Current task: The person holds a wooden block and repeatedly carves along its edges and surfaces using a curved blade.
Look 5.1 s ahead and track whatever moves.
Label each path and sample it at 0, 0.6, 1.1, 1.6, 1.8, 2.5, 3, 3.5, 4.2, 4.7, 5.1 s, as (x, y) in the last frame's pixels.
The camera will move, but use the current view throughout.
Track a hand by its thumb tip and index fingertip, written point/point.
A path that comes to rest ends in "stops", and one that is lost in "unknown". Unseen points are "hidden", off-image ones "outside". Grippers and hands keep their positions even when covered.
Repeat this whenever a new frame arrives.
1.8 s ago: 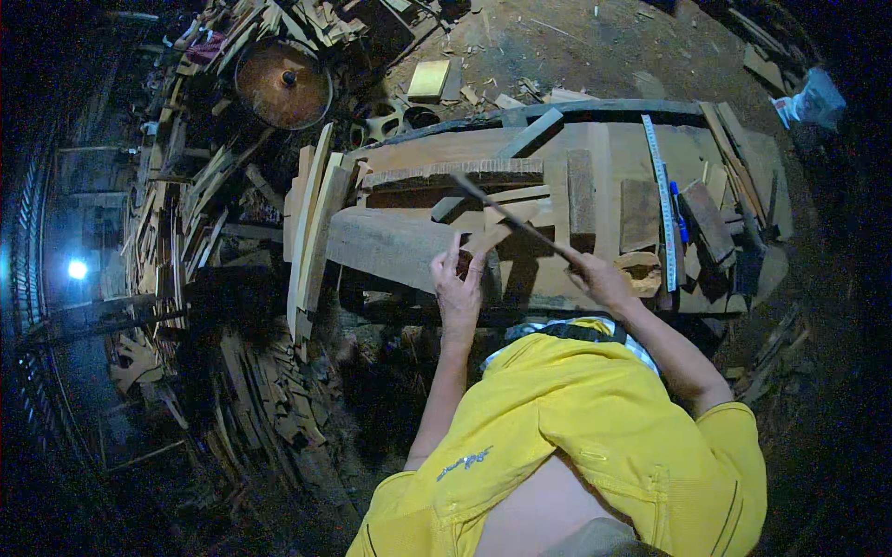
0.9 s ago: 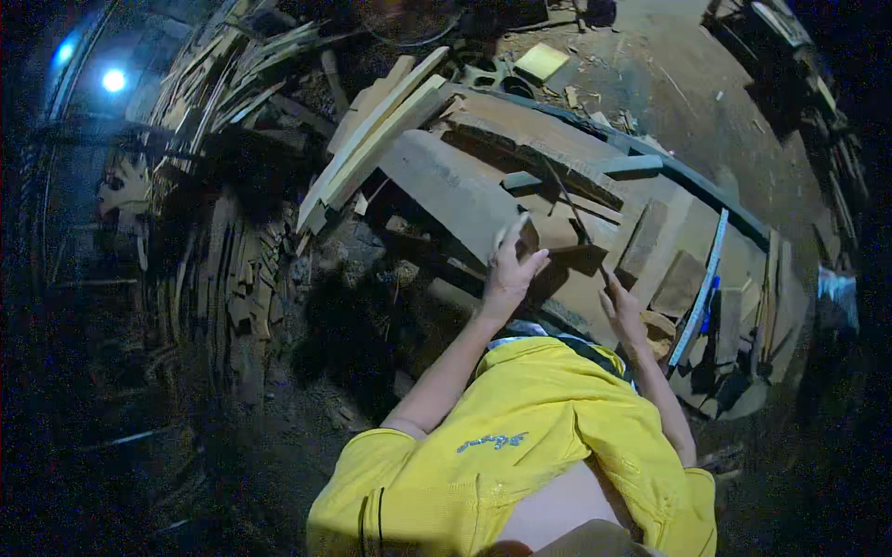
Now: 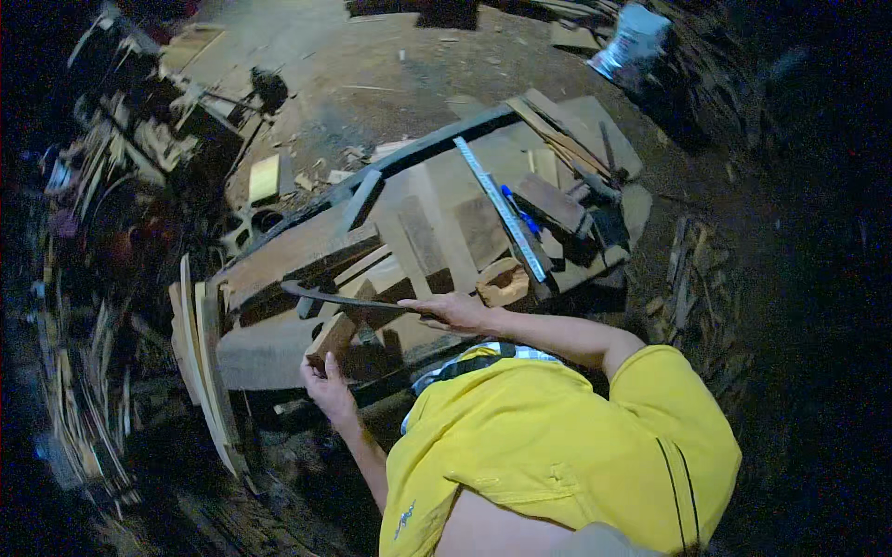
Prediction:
long curved blade: (360, 302) (366, 291) (377, 292) (370, 291) (363, 321) (380, 316) (494, 221) (530, 234) (479, 238) (357, 295) (352, 313)
orange-tan wooden block: (332, 338) (346, 312) (343, 321) (336, 331) (347, 326) (353, 330) (442, 215) (496, 203) stops
brown wooden block: (422, 242) (422, 242) (422, 242) (422, 242) (422, 242) (422, 242) (422, 242) (422, 242) (395, 253) (339, 292) (347, 301)
left hand: (330, 351)/(317, 345) (345, 356)/(331, 336) (349, 371)/(333, 349) (350, 371)/(331, 351) (361, 358)/(333, 345) (354, 354)/(321, 356) (418, 249)/(414, 250) (477, 245)/(458, 227) (376, 275)/(373, 269) (329, 316)/(322, 318) (345, 340)/(329, 334)
right hand: (423, 323)/(401, 302) (430, 312)/(407, 292) (437, 315)/(415, 295) (435, 312)/(412, 295) (436, 331)/(409, 316) (449, 329)/(430, 312) (532, 292)/(532, 262) (548, 304)/(553, 284) (530, 303)/(528, 279) (430, 316)/(412, 293) (422, 325)/(401, 306)

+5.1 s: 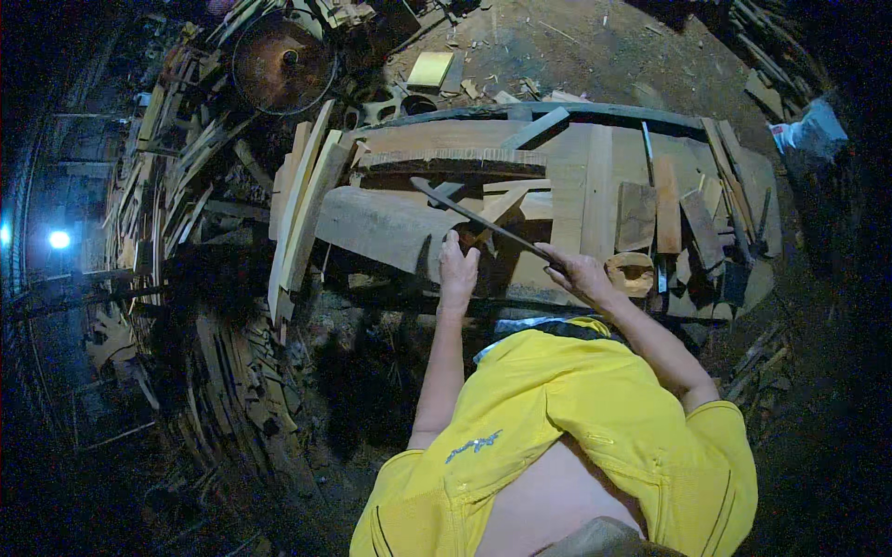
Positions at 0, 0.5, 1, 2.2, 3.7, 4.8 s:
long curved blade: (491, 226) (496, 217) (492, 230) (496, 212) (544, 179) (571, 173)
left hand: (471, 247)/(457, 234) (480, 244)/(466, 228) (480, 253)/(469, 233) (477, 229)/(457, 222) (442, 183)/(452, 194) (499, 175)/(485, 178)
right hand: (548, 272)/(539, 244) (556, 269)/(548, 241) (567, 271)/(554, 243) (561, 271)/(553, 241) (597, 224)/(584, 202) (588, 200)/(575, 181)

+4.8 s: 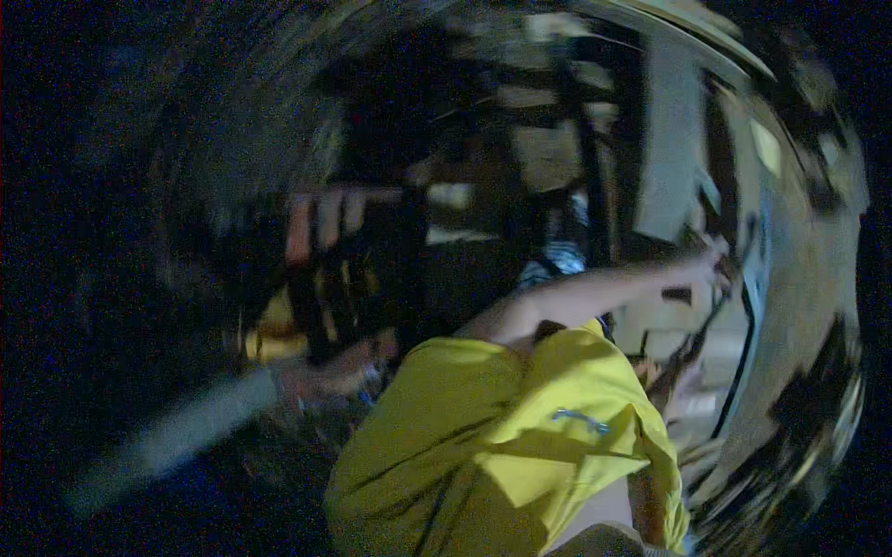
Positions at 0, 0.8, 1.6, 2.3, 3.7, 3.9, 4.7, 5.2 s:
long curved blade: (708, 323) (722, 227) (724, 217) (719, 198) (717, 219) (715, 239) (728, 252) (725, 247)
brown wooden block: hidden (729, 207) (736, 183) (729, 205) (726, 211) (722, 219) (726, 203) (732, 235)
left hand: (729, 281)/(724, 259) (741, 202)/(737, 188) (745, 170)/(749, 172) (739, 176)/(725, 172) (709, 201)/(712, 187) (708, 211)/(711, 193) (715, 203)/(717, 183) (715, 215)/(726, 210)
right hand: (686, 337)/(700, 324) (682, 229)/(700, 236) (682, 213)/(702, 227) (668, 206)/(686, 216) (673, 261)/(698, 256) (672, 271)/(695, 267) (686, 277)/(710, 275) (685, 279)/(708, 275)

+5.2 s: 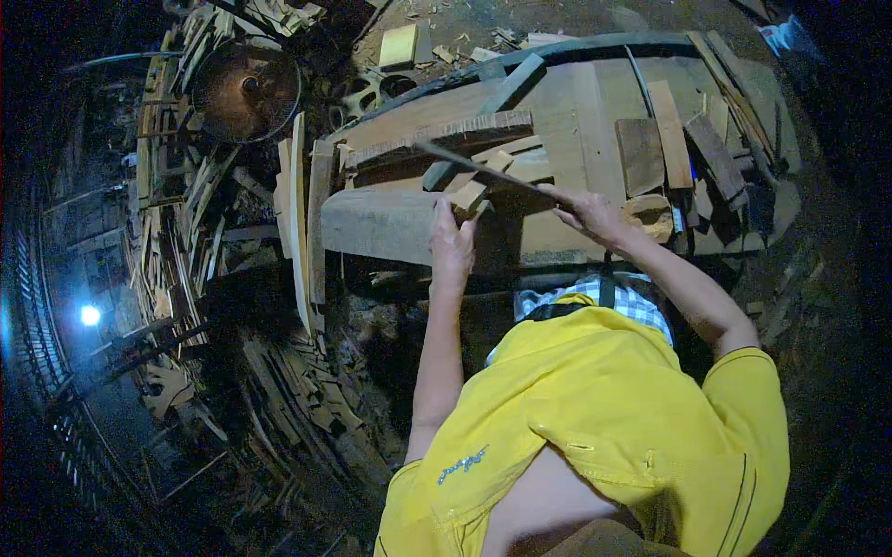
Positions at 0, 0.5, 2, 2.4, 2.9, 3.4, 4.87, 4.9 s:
long curved blade: (502, 175) (482, 202) (494, 185) (496, 175) (486, 194) (488, 192) (500, 186) (500, 187)
brown wooden block: (481, 184) (485, 188) (465, 192) (459, 191) (463, 194) (463, 198) (469, 191) (468, 191)
left hand: (470, 219)/(458, 208) (464, 237)/(459, 209) (465, 215)/(431, 204) (448, 210)/(420, 205) (456, 221)/(426, 204) (463, 227)/(428, 209) (467, 218)/(437, 202) (466, 216)/(436, 200)
right hand: (557, 217)/(541, 187) (564, 225)/(544, 201) (556, 224)/(540, 197) (560, 211)/(543, 185) (551, 232)/(536, 206) (556, 226)/(539, 200) (573, 221)/(555, 194) (572, 224)/(555, 196)

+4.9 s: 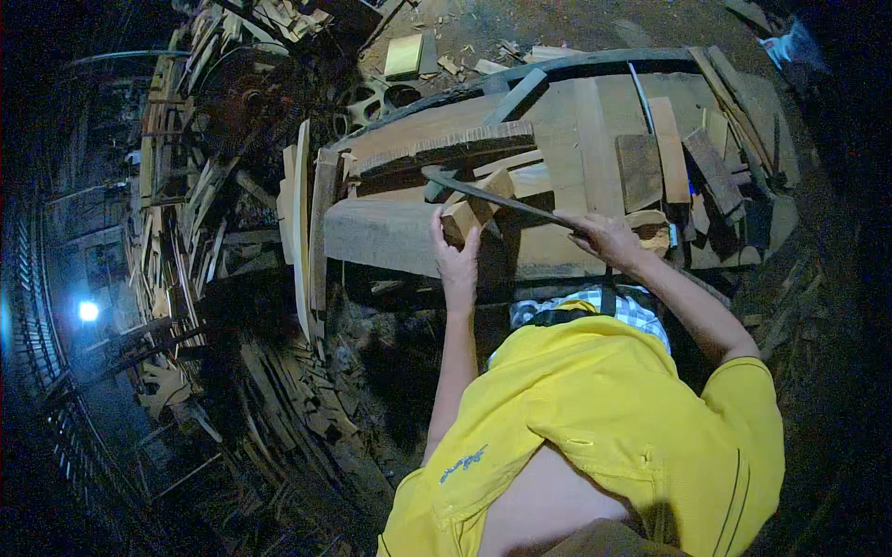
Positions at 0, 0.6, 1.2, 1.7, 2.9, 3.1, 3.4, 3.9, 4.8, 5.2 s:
long curved blade: (507, 202) (509, 202) (503, 218) (517, 198) (516, 204) (514, 206) (479, 239) (497, 219) (521, 196) (503, 227)
left hand: (474, 229)/(445, 211) (459, 224)/(445, 228) (454, 224)/(443, 229) (451, 226)/(442, 232) (460, 239)/(443, 227) (469, 252)/(453, 228) (468, 267)/(456, 253) (473, 255)/(459, 236) (462, 239)/(447, 227) (478, 249)/(447, 228)
right hand: (574, 240)/(559, 213) (569, 239)/(553, 211) (576, 240)/(558, 214) (577, 232)/(560, 207) (580, 247)/(566, 222) (578, 251)/(566, 222) (556, 268)/(538, 239) (566, 254)/(551, 229) (578, 235)/(566, 213) (562, 259)/(546, 234)

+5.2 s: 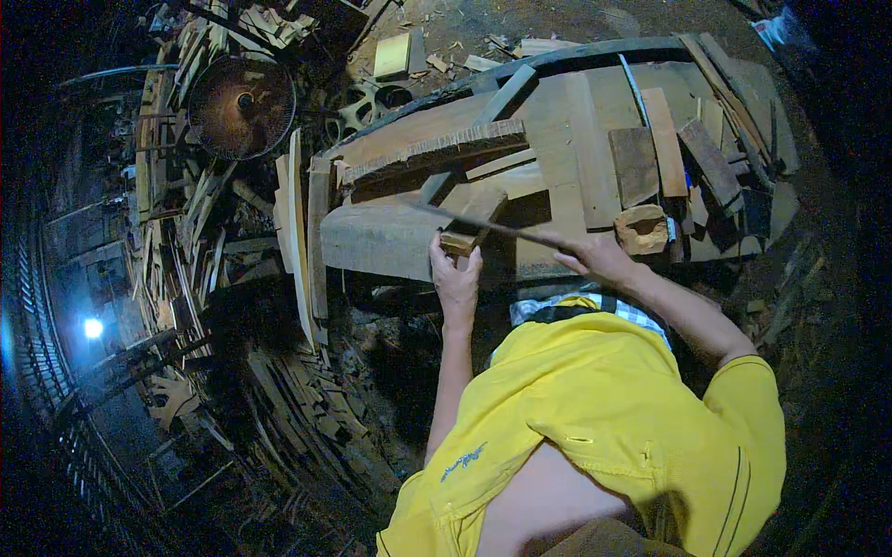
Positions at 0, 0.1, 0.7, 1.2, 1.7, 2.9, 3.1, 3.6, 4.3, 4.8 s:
long curved blade: (499, 230) (478, 241) (505, 209) (494, 207) (486, 223) (460, 230) (475, 217) (499, 197) (509, 203) (517, 206)
left hand: (475, 253)/(443, 233) (474, 257)/(444, 239) (477, 258)/(444, 240) (474, 258)/(438, 240) (477, 255)/(441, 237) (463, 253)/(450, 237) (459, 253)/(440, 235) (460, 255)/(443, 239) (455, 250)/(436, 238) (460, 241)/(437, 227)
right hand: (559, 259)/(542, 235) (554, 268)/(536, 243) (560, 238)/(544, 217) (560, 230)/(544, 209) (558, 240)/(540, 217) (536, 257)/(518, 230) (544, 247)/(529, 225) (551, 229)/(536, 206) (562, 232)/(549, 210) (575, 241)/(562, 220)

